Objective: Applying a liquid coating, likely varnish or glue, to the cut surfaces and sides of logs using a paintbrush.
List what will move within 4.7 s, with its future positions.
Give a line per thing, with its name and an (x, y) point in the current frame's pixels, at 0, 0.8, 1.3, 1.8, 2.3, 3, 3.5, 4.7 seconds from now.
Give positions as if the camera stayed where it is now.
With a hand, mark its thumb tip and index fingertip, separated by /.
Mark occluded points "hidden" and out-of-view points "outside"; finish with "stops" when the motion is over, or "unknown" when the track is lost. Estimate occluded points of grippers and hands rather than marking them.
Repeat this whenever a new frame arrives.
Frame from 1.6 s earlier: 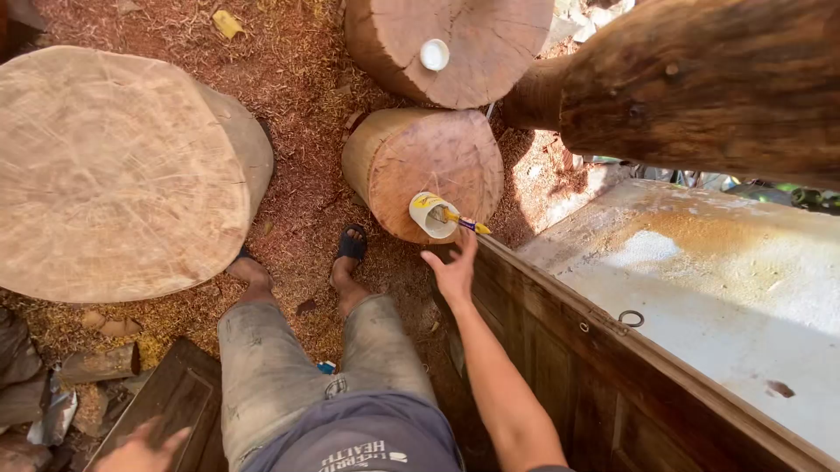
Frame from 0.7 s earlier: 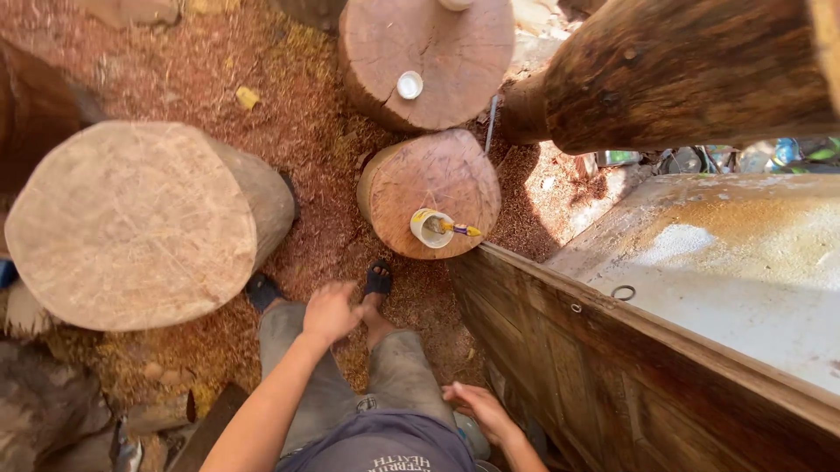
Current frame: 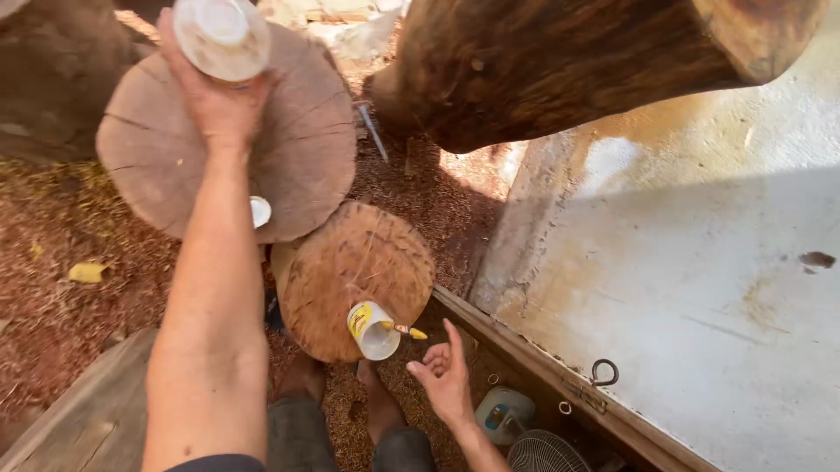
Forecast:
white plastic cup with yellow label: (373, 330) (373, 330) (373, 330) (373, 330) (373, 330) (373, 330) (373, 330) outside
yellow-handled paintbrush: (402, 329) (410, 341) (415, 345) (415, 333) (407, 333) (389, 329) (387, 333) outside
white plastic bottle with red label: (220, 35) (338, 384) (327, 393) (328, 391) (327, 390) (266, 272) (252, 145) (235, 117)
left hand: (285, 81)/(175, 21) (340, 413)/(312, 353) (348, 407)/(314, 357) (350, 401)/(318, 353) (343, 400)/(318, 353) (295, 279)/(232, 257) (278, 144)/(229, 124) (364, 466)/outside
right hand: (414, 365)/(452, 323) (412, 352)/(410, 335) (413, 352)/(413, 336) (414, 342)/(413, 325) (410, 340)/(408, 325) (387, 337)/(386, 324) (387, 344)/(387, 333) outside

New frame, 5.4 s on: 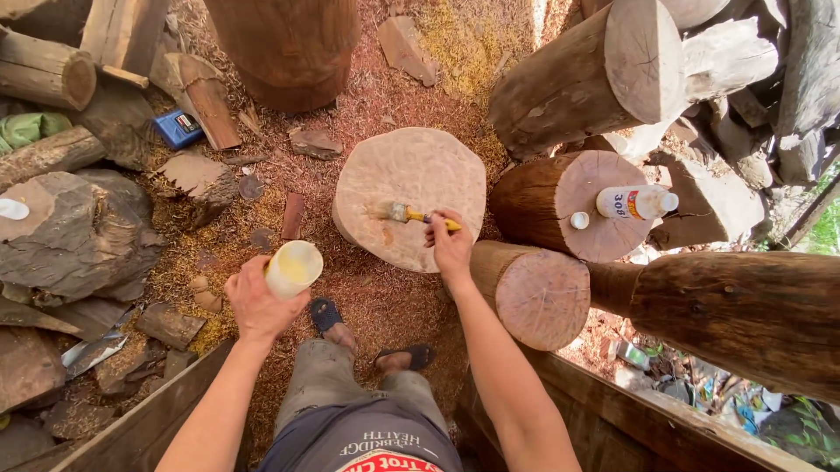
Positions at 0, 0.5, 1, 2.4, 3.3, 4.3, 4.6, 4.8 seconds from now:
white plastic cup with yellow label: (294, 267) (272, 261) (307, 275) (285, 266) (293, 269) (391, 212) (356, 218) (320, 231)
yellow-handled paintbrush: (417, 216) (381, 203) (463, 176) (478, 157) (414, 132) (418, 202) (424, 193) (416, 190)
left hand: (304, 289)/(267, 256) (293, 282)/(246, 248) (327, 290)/(280, 264) (306, 284)/(257, 257) (315, 285)/(264, 262) (387, 234)/(370, 194) (369, 240)/(333, 209) (327, 258)/(294, 225)
right hand: (439, 214)/(436, 210) (387, 234)/(385, 223) (466, 195)/(464, 183) (479, 165)/(476, 160) (424, 155)/(415, 137) (409, 208)/(406, 199) (451, 183)/(442, 183) (435, 184)/(430, 182)

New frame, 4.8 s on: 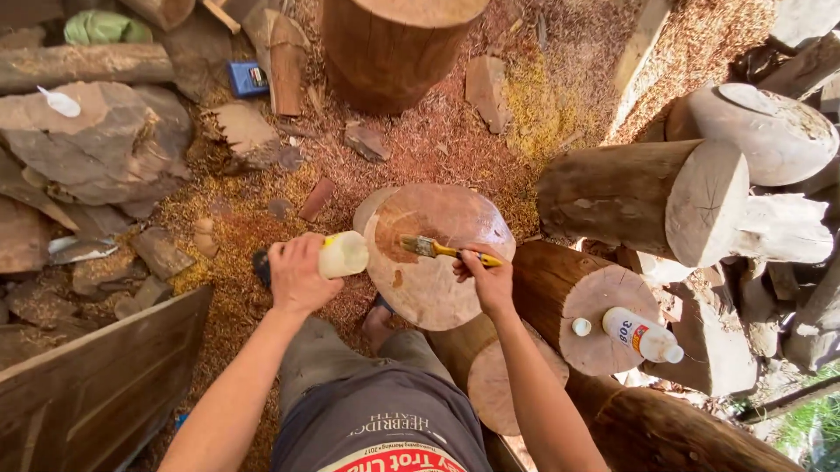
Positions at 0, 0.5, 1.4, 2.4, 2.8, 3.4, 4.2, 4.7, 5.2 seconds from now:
white plastic cup with yellow label: (343, 254) (319, 268) (302, 284) (278, 270) (295, 269) (272, 263) (304, 278) (292, 278) (298, 287)
yellow-handled paintbrush: (446, 250) (411, 225) (378, 268) (432, 304) (447, 357) (380, 300) (406, 310) (380, 301) (487, 269)
left hand: (338, 280)/(321, 238) (327, 290)/(295, 253) (320, 300)/(277, 271) (278, 293)/(267, 245) (294, 290)/(291, 247) (273, 286)/(267, 245) (304, 298)/(304, 257) (294, 297)/(289, 255) (302, 307)/(290, 266)
right hand: (466, 253)/(462, 248) (417, 249)/(412, 241) (388, 289)/(377, 282) (440, 317)/(442, 312) (447, 361)/(448, 358) (375, 314)/(377, 310) (405, 321)/(404, 317) (369, 318)/(371, 311) (477, 282)/(479, 277)

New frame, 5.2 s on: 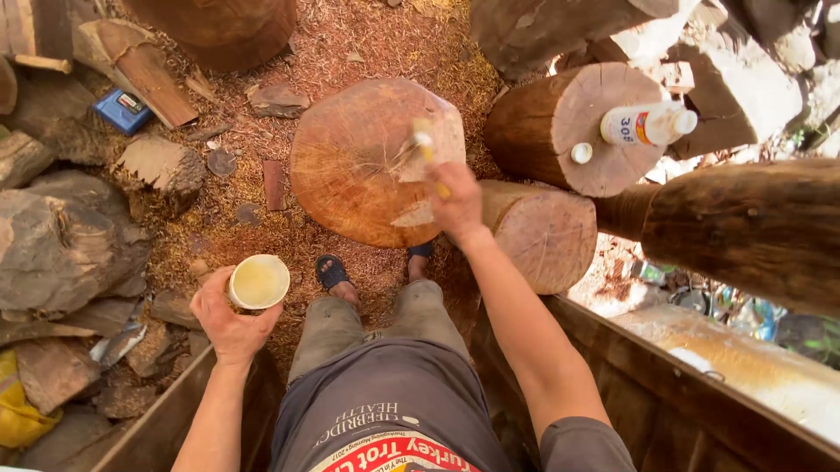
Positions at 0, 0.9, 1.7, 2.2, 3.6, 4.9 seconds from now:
white plastic cup with yellow label: (257, 283) (349, 292) (400, 234) (344, 265) (339, 285) (350, 276)
yellow-handled paintbrush: (429, 157) (442, 243) (428, 215) (452, 184) (379, 187) (451, 207)
left hand: (276, 297)/(233, 270) (368, 301)/(325, 285) (408, 243)/(373, 224) (359, 281)/(317, 265) (360, 290)/(314, 285) (370, 282)/(325, 273)
right hand: (427, 176)/(426, 171) (465, 254)/(457, 254) (430, 214)/(426, 210) (463, 180)/(461, 177) (395, 199)/(391, 193) (481, 214)/(465, 215)

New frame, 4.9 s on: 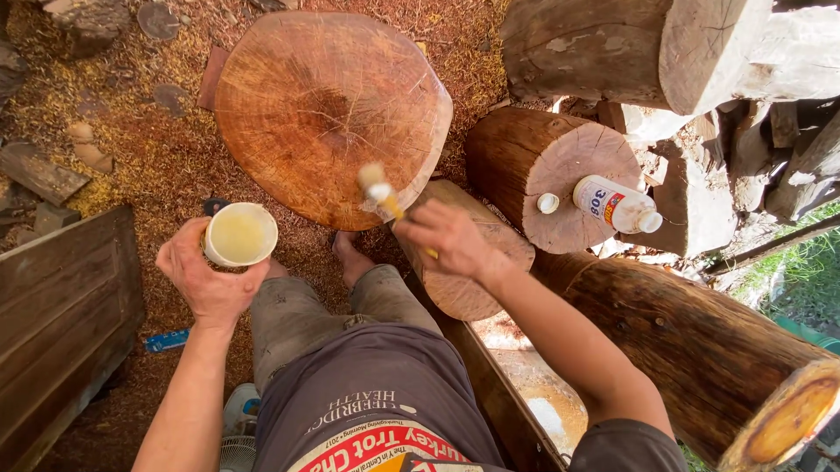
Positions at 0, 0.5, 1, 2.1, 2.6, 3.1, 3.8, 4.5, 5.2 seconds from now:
white plastic cup with yellow label: (240, 236) (250, 235) (259, 237) (240, 248) (231, 247) (208, 226) (155, 219) (155, 239) (220, 246)
yellow-handled paintbrush: (392, 207) (454, 141) (443, 193) (376, 228) (447, 220) (416, 246) (408, 221) (452, 172) (457, 112)
left hand: (264, 250)/(207, 222) (273, 249)/(218, 218) (283, 252)/(229, 220) (263, 258)/(209, 230) (254, 260)/(204, 232) (229, 244)/(187, 204) (182, 236)/(126, 194) (183, 252)/(114, 217) (244, 256)/(183, 227)
right hand: (421, 229)/(403, 223) (455, 167)/(451, 163) (458, 200)/(454, 200) (385, 270)/(371, 254) (452, 239)/(450, 241) (429, 264)/(428, 257) (413, 237)/(413, 229) (447, 187)/(446, 178) (462, 129)/(468, 119)

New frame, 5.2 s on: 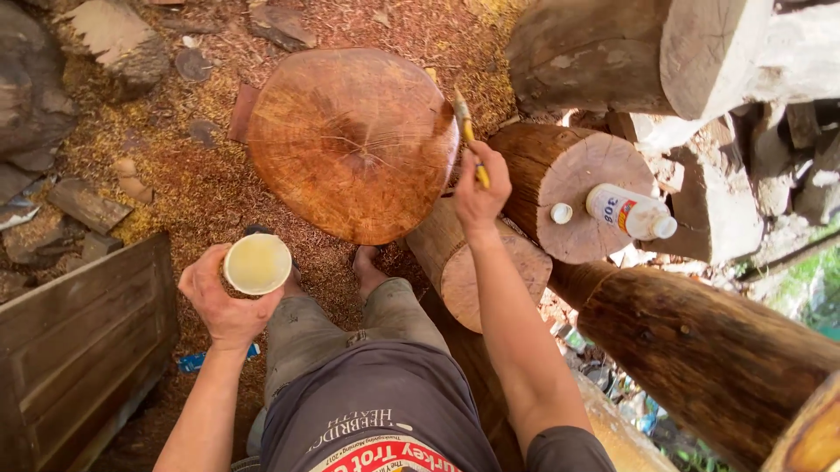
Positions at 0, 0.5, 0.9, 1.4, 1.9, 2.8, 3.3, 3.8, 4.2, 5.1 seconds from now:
white plastic cup with yellow label: (257, 265) (216, 294) (199, 284) (196, 278) (235, 275) (318, 276) (335, 257) (321, 281) (288, 307) (276, 223)
yellow-handled paintbrush: (469, 135) (388, 79) (311, 158) (467, 146) (464, 186) (504, 147) (472, 222) (471, 211) (440, 295) (299, 290)
left hand: (278, 273)/(226, 248) (238, 303)/(181, 282) (224, 293)/(165, 270) (220, 289)/(163, 261) (261, 286)/(211, 257) (343, 292)/(313, 248) (355, 280)/(328, 229) (346, 302)/(309, 256) (303, 320)/(277, 284) (283, 253)/(247, 211)
right hand: (474, 150)/(479, 140) (397, 95)/(392, 86) (325, 187)/(311, 184) (465, 162)/(468, 156) (472, 200)/(471, 196) (510, 165)/(504, 159) (482, 220)/(477, 221) (487, 218)/(477, 222) (471, 301)/(465, 312) (303, 301)/(300, 295)

